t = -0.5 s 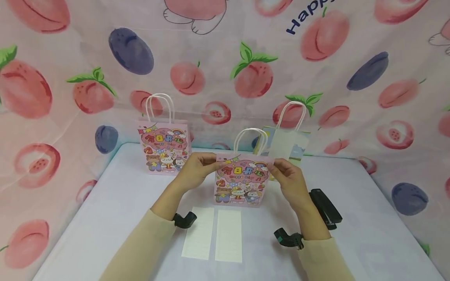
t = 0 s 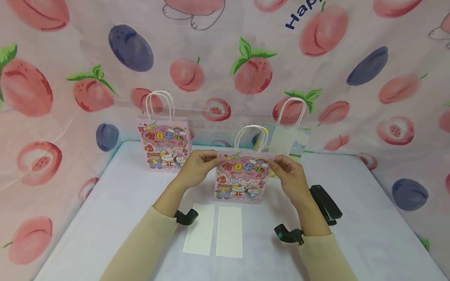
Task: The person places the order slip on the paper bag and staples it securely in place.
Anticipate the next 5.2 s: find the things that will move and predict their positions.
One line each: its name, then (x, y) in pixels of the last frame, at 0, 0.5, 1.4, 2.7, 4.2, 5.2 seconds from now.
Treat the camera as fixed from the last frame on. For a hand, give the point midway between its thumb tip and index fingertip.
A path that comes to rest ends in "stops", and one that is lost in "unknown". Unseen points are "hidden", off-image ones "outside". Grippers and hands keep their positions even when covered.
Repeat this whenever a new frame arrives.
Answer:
pink cartoon paper bag: (242, 178) (241, 175) (242, 175) (243, 179) (245, 186) (245, 187)
white order slip: (229, 231) (229, 231) (229, 231) (240, 179) (245, 181) (246, 182)
left hand: (226, 161) (225, 158) (227, 159) (230, 163) (242, 168) (244, 170)
right hand: (268, 162) (279, 160) (240, 214) (258, 172) (265, 163) (256, 168)

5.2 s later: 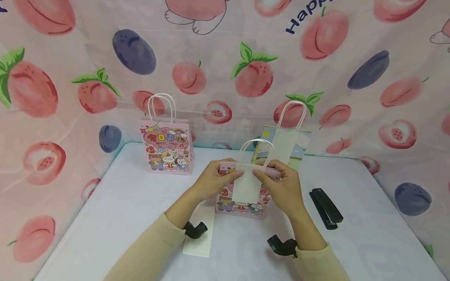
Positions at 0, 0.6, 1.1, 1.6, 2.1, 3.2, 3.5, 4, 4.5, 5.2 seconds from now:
black stapler: (326, 208) (326, 208) (326, 208) (326, 208) (326, 208) (326, 208) (325, 210) (323, 209) (320, 209) (308, 187)
left hand: (244, 172) (244, 173) (243, 173) (241, 172) (236, 167) (235, 169) (235, 168) (234, 168) stops
right hand: (257, 169) (257, 169) (258, 170) (259, 168) (272, 159) (329, 192) (330, 200) (329, 205) (321, 207) (309, 187)

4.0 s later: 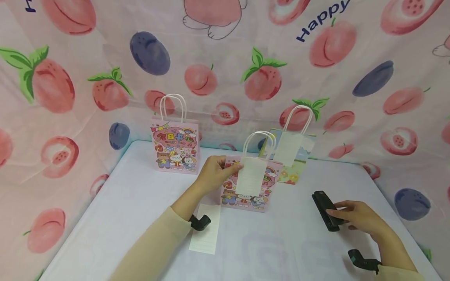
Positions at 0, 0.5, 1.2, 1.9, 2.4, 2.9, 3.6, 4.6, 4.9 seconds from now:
black stapler: (327, 211) (324, 210) (314, 189) (308, 177) (294, 170) (280, 161) (273, 158) (266, 151) (266, 150)
right hand: (331, 207) (324, 209) (313, 189) (303, 179) (288, 170) (275, 161) (266, 161) (261, 158) (260, 157)

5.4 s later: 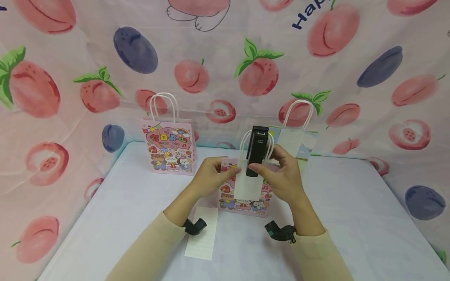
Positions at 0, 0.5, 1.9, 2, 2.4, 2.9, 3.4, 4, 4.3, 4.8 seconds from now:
black stapler: (257, 151) (253, 153) (253, 151) (254, 150) (254, 150) (254, 151) (254, 151) (257, 152) (266, 150) (281, 148)
right hand: (256, 156) (251, 159) (251, 160) (251, 160) (250, 159) (250, 159) (250, 159) (254, 159) (262, 155) (275, 151)

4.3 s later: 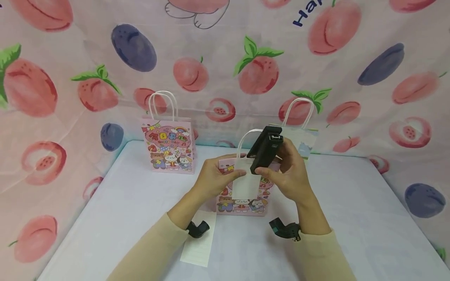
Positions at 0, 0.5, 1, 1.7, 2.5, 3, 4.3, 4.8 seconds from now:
black stapler: (266, 149) (281, 148) (297, 150) (319, 167) (335, 195) (333, 208) (324, 213) (330, 218)
left hand: (247, 167) (246, 168) (246, 168) (247, 169) (243, 170) (238, 172) (228, 186) (218, 188)
right hand: (262, 154) (275, 150) (292, 154) (322, 164) (333, 189) (334, 200) (321, 196) (288, 193)

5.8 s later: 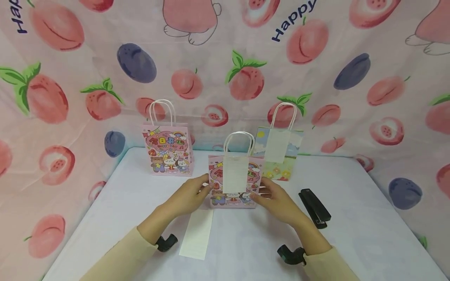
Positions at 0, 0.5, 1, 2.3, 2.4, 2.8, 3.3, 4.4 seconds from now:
pink cartoon paper bag: (234, 182) (226, 168) (226, 155) (225, 151) stops
white order slip: (235, 174) (227, 159) (226, 148) (225, 143) stops
left hand: (216, 187) (211, 169) (208, 156) (214, 150) (214, 150) (210, 152) (207, 161) (155, 166)
right hand: (251, 187) (242, 173) (241, 160) (237, 152) (237, 152) (241, 154) (240, 158) (194, 163)

